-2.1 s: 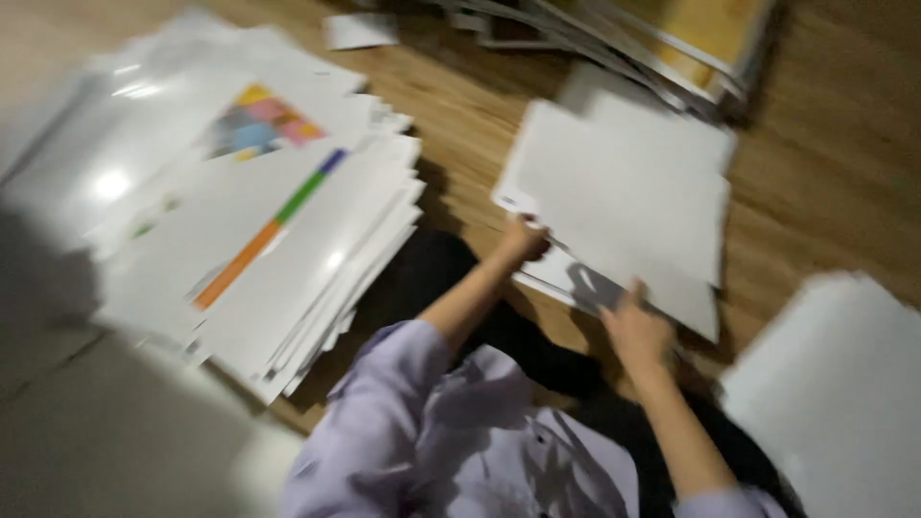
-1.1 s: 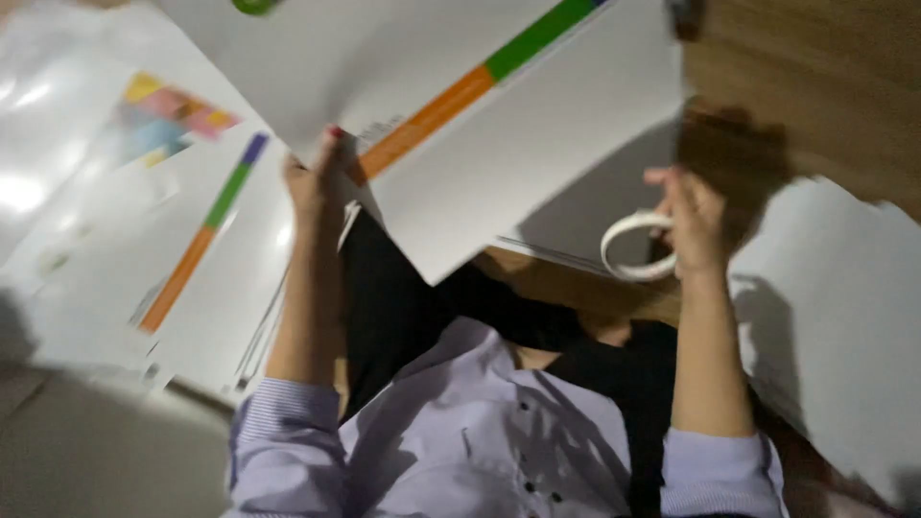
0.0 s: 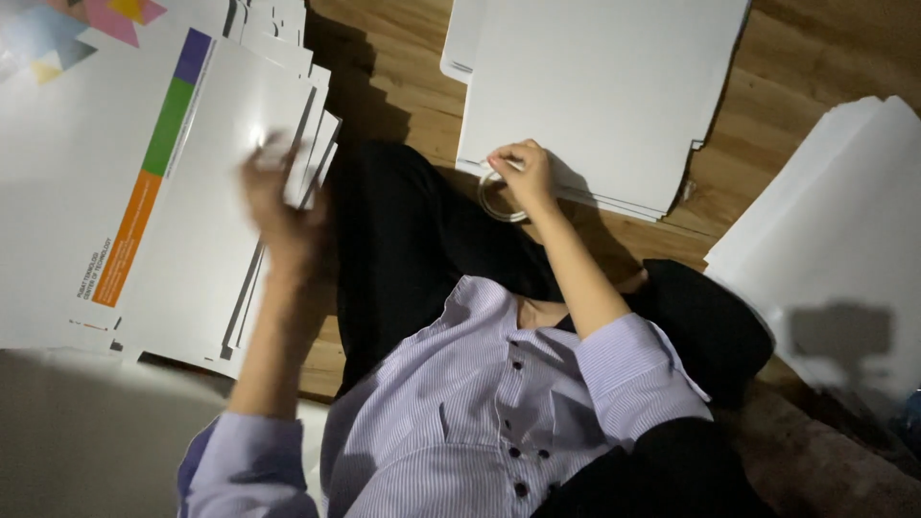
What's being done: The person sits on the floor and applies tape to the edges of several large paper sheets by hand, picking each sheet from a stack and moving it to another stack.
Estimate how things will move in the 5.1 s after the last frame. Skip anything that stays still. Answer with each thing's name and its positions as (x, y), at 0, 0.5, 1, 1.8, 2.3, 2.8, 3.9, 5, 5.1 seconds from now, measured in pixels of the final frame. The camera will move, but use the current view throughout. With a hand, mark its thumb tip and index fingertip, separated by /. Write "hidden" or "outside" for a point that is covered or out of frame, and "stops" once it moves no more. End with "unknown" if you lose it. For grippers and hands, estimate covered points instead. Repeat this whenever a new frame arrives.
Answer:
white tape roll: (505, 194) (493, 187) (492, 182) (487, 183) (487, 182) (489, 182) (582, 217) (691, 247) (689, 248)
left hand: (308, 174)/(302, 145) (420, 176)/(427, 159) (421, 173)/(428, 159) (420, 174)/(426, 160) (454, 148)/(446, 152) (469, 153)/(456, 136) (459, 152)/(453, 137) (453, 161)/(439, 142) (447, 156)/(439, 141)
right hand: (492, 161)/(493, 157) (488, 157)/(488, 151) (486, 157)/(488, 154) (484, 159)/(486, 156) (486, 157)/(491, 162) (496, 165)/(494, 165) (553, 183)/(560, 189) (680, 218)/(683, 219) (676, 218)/(681, 218)

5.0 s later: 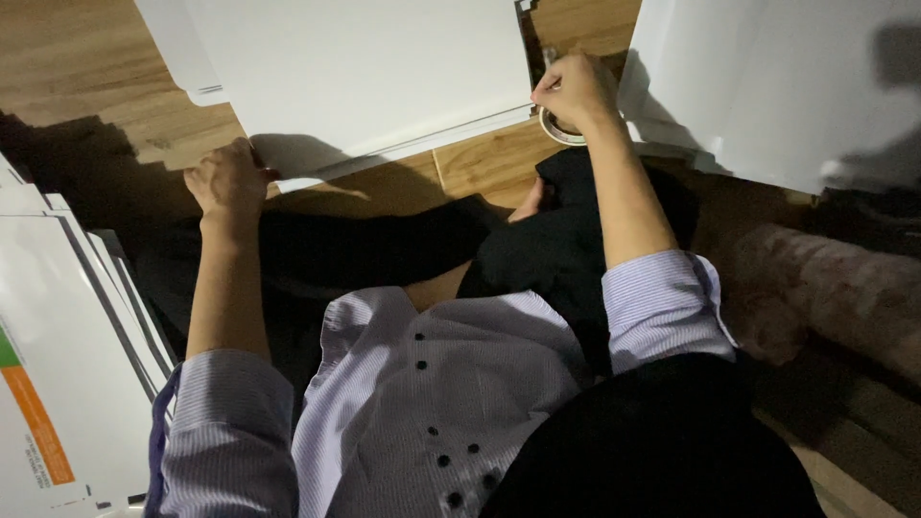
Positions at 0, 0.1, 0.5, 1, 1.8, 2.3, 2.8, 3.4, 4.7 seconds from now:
white tape roll: (563, 121) (562, 122) (560, 123) (557, 125) (546, 130) (544, 141) (579, 100) hidden (318, 325)
large printed paper sheet: (360, 60) (360, 60) (360, 60) (360, 60) (360, 60) (360, 60) (360, 60) outside outside
left hand: (274, 171)/(248, 159) (264, 169)/(246, 159) (257, 166)/(241, 160) (271, 170)/(247, 160) (366, 168)/(293, 169) (482, 162)/(499, 119) (490, 147)/(493, 113) (426, 127)/(432, 124) outside
right hand: (534, 95)/(537, 95) (532, 96)/(536, 94) (535, 92)/(535, 95) (529, 92)/(533, 96) (523, 91)/(524, 94) (520, 112)/(519, 110) (508, 102)/(509, 97) (482, 132)/(498, 82) (248, 272)/(271, 265)

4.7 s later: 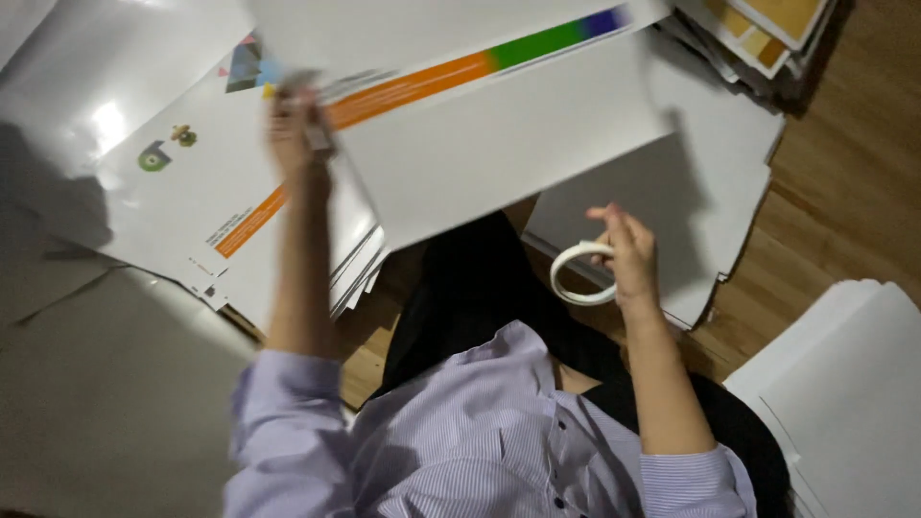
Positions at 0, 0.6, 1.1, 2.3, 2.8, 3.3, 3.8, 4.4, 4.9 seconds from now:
white tape roll: (584, 273) (591, 322) (563, 289) (542, 266) (540, 264) (542, 268) (574, 278) (688, 333) (715, 368)
large printed paper sheet: (468, 94) (263, 182) (290, 214) stops
left hand: (309, 98)/(310, 86) (169, 250)/(137, 254) (479, 236)/(483, 221) (522, 234)/(513, 239) (519, 231)/(515, 232) (529, 249)/(521, 231) (526, 247)/(521, 229) (526, 248)/(523, 236) (528, 254)/(518, 241)
right hand: (614, 213)/(599, 224) (582, 293)/(585, 296) (551, 265)/(555, 262) (547, 239)/(546, 241) (557, 247)/(552, 228) (551, 245)/(554, 227) (575, 253)/(574, 261) (677, 319)/(675, 320) (707, 347)/(707, 348)

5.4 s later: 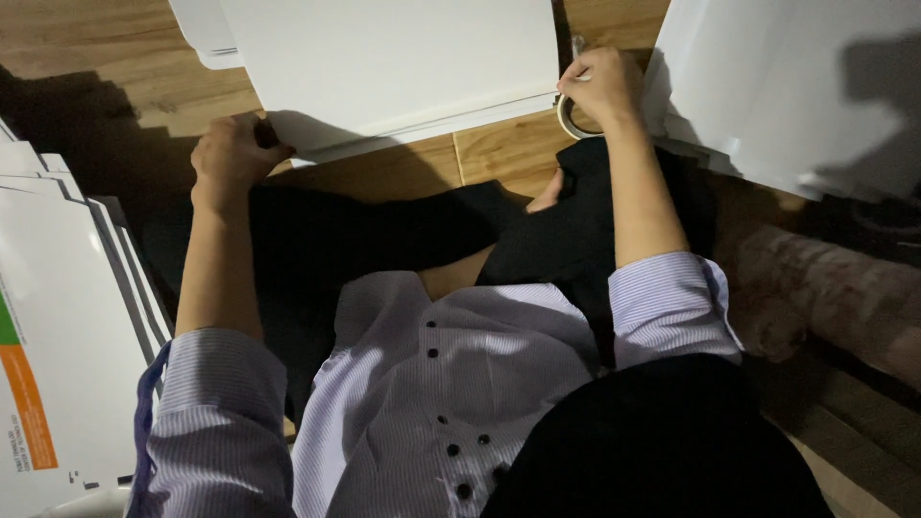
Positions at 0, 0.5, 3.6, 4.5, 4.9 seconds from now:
white tape roll: (580, 115) (577, 116) (525, 118) (529, 164) (548, 156)
left hand: (293, 150)/(263, 137) (293, 151)/(257, 139) (424, 145)/(427, 121) (453, 156)/(460, 150) (457, 149)/(461, 145)
right hand: (557, 82)/(560, 85) (559, 82)/(560, 83) (508, 74)/(521, 68) (478, 137)/(472, 139) (464, 124)/(466, 120)

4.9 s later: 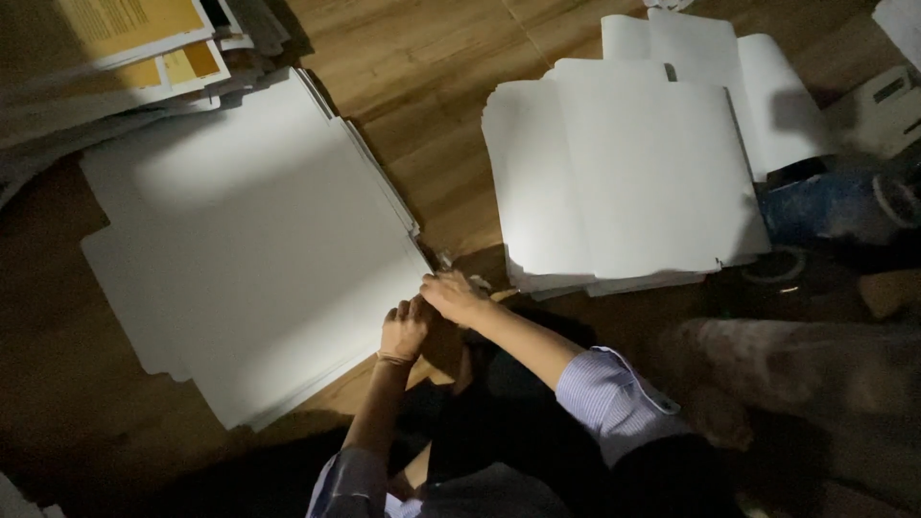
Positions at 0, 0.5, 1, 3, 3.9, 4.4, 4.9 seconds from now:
white tape roll: (489, 292) (505, 267) hidden (457, 370) (455, 362) (424, 396) (385, 422)
large printed paper sheet: (259, 252) (259, 252) (236, 311) outside outside outside outside
left hand: (424, 312)/(426, 309) (416, 300)/(418, 292) (390, 324)/(382, 318) outside outside outside (327, 456)/(318, 445)
right hand: (422, 295)/(423, 291) (436, 263)/(441, 254) (439, 268)/(479, 250) (431, 339)/(425, 313) (426, 338)/(426, 315) (409, 389)/(398, 370) (367, 405)/(366, 403)

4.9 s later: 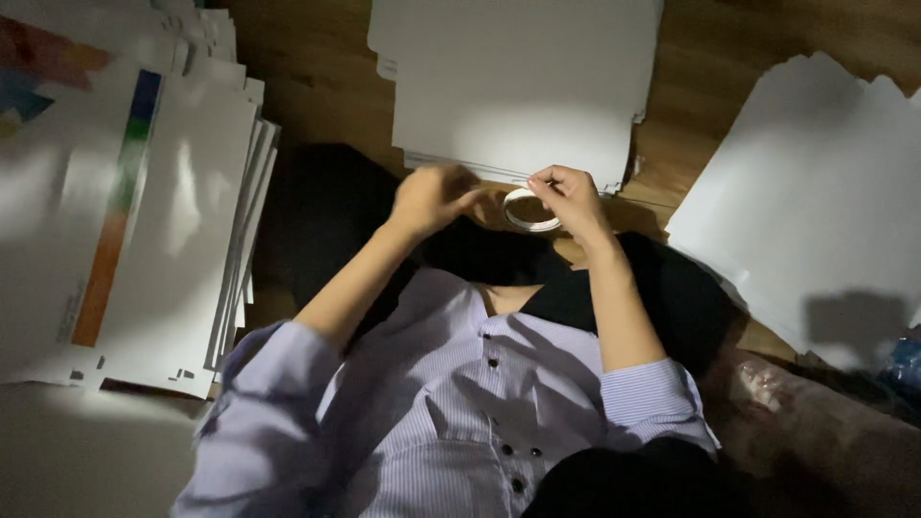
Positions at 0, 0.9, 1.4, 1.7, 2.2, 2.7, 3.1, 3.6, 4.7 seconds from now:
white tape roll: (531, 210) (505, 207) (507, 206) (454, 173) (441, 175) (440, 178) (443, 180) (438, 175) (630, 184)
left hand: (478, 194)/(470, 183) (386, 149)/(390, 152) (406, 150)/(403, 148) (457, 220)/(437, 202) (463, 218)/(447, 206) (461, 218)/(446, 208) (420, 182)/(414, 154) (422, 173)/(411, 153) (405, 173)/(399, 146)
right hand: (531, 184)/(529, 183) (489, 181)/(490, 181) (503, 172)/(506, 182) (439, 144)/(444, 147) (424, 143)/(425, 146) (421, 145)/(425, 148) (424, 146)/(425, 149) (417, 140)/(434, 150) (610, 170)/(610, 164)

